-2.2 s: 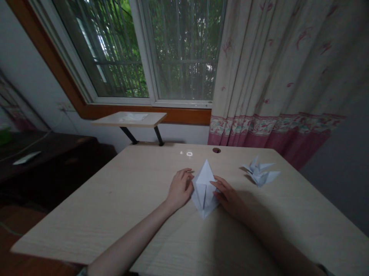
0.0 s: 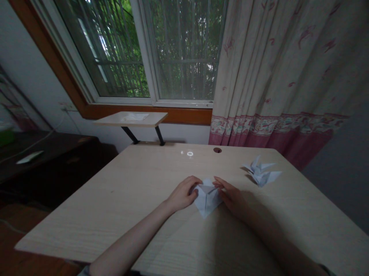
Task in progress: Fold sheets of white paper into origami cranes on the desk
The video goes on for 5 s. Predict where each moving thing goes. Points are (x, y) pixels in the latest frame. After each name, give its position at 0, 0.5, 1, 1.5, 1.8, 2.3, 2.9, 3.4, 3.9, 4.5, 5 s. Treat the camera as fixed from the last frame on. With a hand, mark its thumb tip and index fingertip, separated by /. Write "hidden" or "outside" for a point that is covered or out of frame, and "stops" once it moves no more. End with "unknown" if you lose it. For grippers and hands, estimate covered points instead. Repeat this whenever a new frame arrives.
left hand: (197, 191)/(203, 186) (200, 190)/(205, 187) (203, 194)/(206, 191) (204, 203)/(206, 190) (203, 196)/(205, 190) (204, 197)/(205, 191) (209, 219)/(207, 192) (210, 211)/(208, 192) (196, 197)/(205, 189) (198, 189)/(200, 182) (205, 197)/(203, 189)
right hand: (219, 190)/(214, 177) (219, 193)/(212, 190) (217, 194)/(210, 192) (212, 204)/(210, 190) (209, 216)/(208, 190) (216, 192)/(210, 189) (219, 192)/(212, 188) (222, 193)/(212, 188) (219, 192)/(213, 188) (219, 189)/(216, 184) (220, 192)/(211, 186)

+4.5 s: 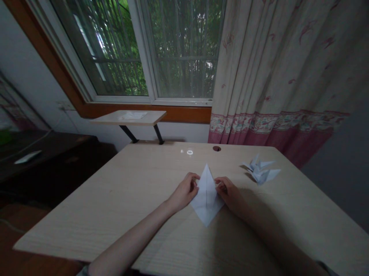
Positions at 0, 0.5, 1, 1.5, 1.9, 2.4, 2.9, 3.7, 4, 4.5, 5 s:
left hand: (197, 188)/(199, 180) (204, 195)/(203, 187) (208, 214)/(203, 187) (201, 201)/(204, 183) (202, 196)/(206, 187) (199, 203)/(207, 190) (194, 195)/(206, 190) (204, 193)/(204, 195) (203, 193)/(203, 195) (204, 195)/(204, 193) (205, 194)/(205, 192)
right hand: (219, 188)/(215, 182) (219, 190)/(210, 184) (220, 193)/(207, 184) (220, 192)/(210, 185) (220, 193)/(210, 186) (219, 192)/(211, 186) (219, 192)/(211, 187) (217, 196)/(216, 196) (217, 192)/(215, 196) (214, 192)/(213, 195) (216, 191)/(213, 193)

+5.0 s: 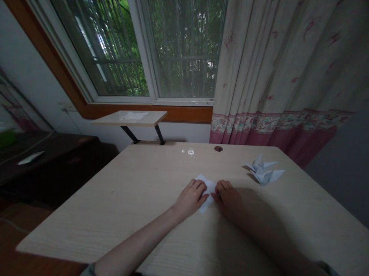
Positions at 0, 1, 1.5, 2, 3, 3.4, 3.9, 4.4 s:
left hand: (207, 195)/(207, 193) (197, 196)/(206, 192) (199, 196)/(207, 195) (205, 196)/(211, 195) (200, 190)/(206, 188) (206, 194)/(205, 188) (203, 193)/(207, 187) (202, 193)/(207, 190)
right hand: (218, 191)/(215, 194) (227, 197)/(217, 195) (227, 194)/(217, 191) (225, 194)/(212, 186) (222, 194)/(213, 191) (222, 195)/(212, 195) (224, 196)/(211, 190) (221, 194)/(213, 193)

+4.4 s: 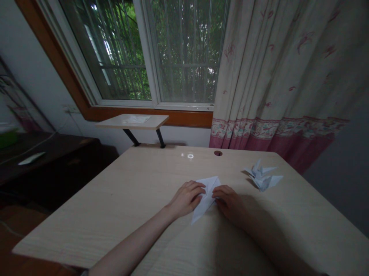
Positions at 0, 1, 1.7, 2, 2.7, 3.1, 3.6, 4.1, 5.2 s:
left hand: (201, 197)/(206, 195) (202, 197)/(207, 200) (206, 202)/(208, 201) (207, 203)/(208, 201) (208, 205)/(206, 197) (206, 208)/(207, 199) (203, 207)/(207, 203) (198, 202)/(206, 201) (200, 197)/(206, 196)

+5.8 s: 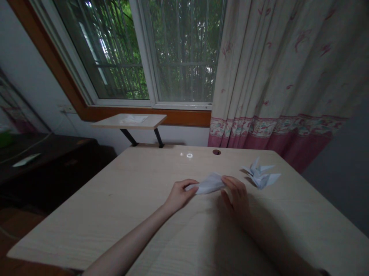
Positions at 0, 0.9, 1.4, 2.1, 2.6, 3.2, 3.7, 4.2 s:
partly folded white origami paper: (208, 185) (207, 195) (207, 193) (207, 195) (205, 201) (202, 198) (205, 197) (206, 197)
left hand: (198, 188)/(199, 186) (200, 196)/(202, 193) (198, 193)/(201, 188) (198, 192)/(201, 190) (191, 188)/(197, 187) (191, 188)/(199, 185) (204, 212)/(205, 189) (203, 210)/(204, 187)
right hand: (224, 191)/(223, 179) (218, 200)/(208, 194) (218, 201)/(207, 194) (216, 201)/(208, 193) (215, 205)/(208, 202) (213, 204)/(205, 196) (216, 201)/(207, 193) (214, 212)/(209, 194)

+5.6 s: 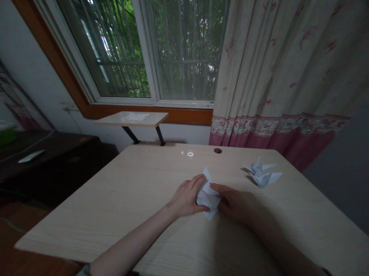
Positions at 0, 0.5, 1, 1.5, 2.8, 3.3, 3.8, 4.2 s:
left hand: (208, 213)/(207, 179) (209, 215)/(211, 189) (209, 213)/(210, 183) (210, 213)/(211, 184) (209, 213)/(210, 181) unknown
right hand: (223, 202)/(212, 186) (219, 189)/(215, 178) (221, 187)/(218, 178) (223, 185)/(221, 184) (222, 188)/(221, 183) (214, 200)/(220, 177) (226, 189)/(223, 183) (219, 190)/(215, 184)

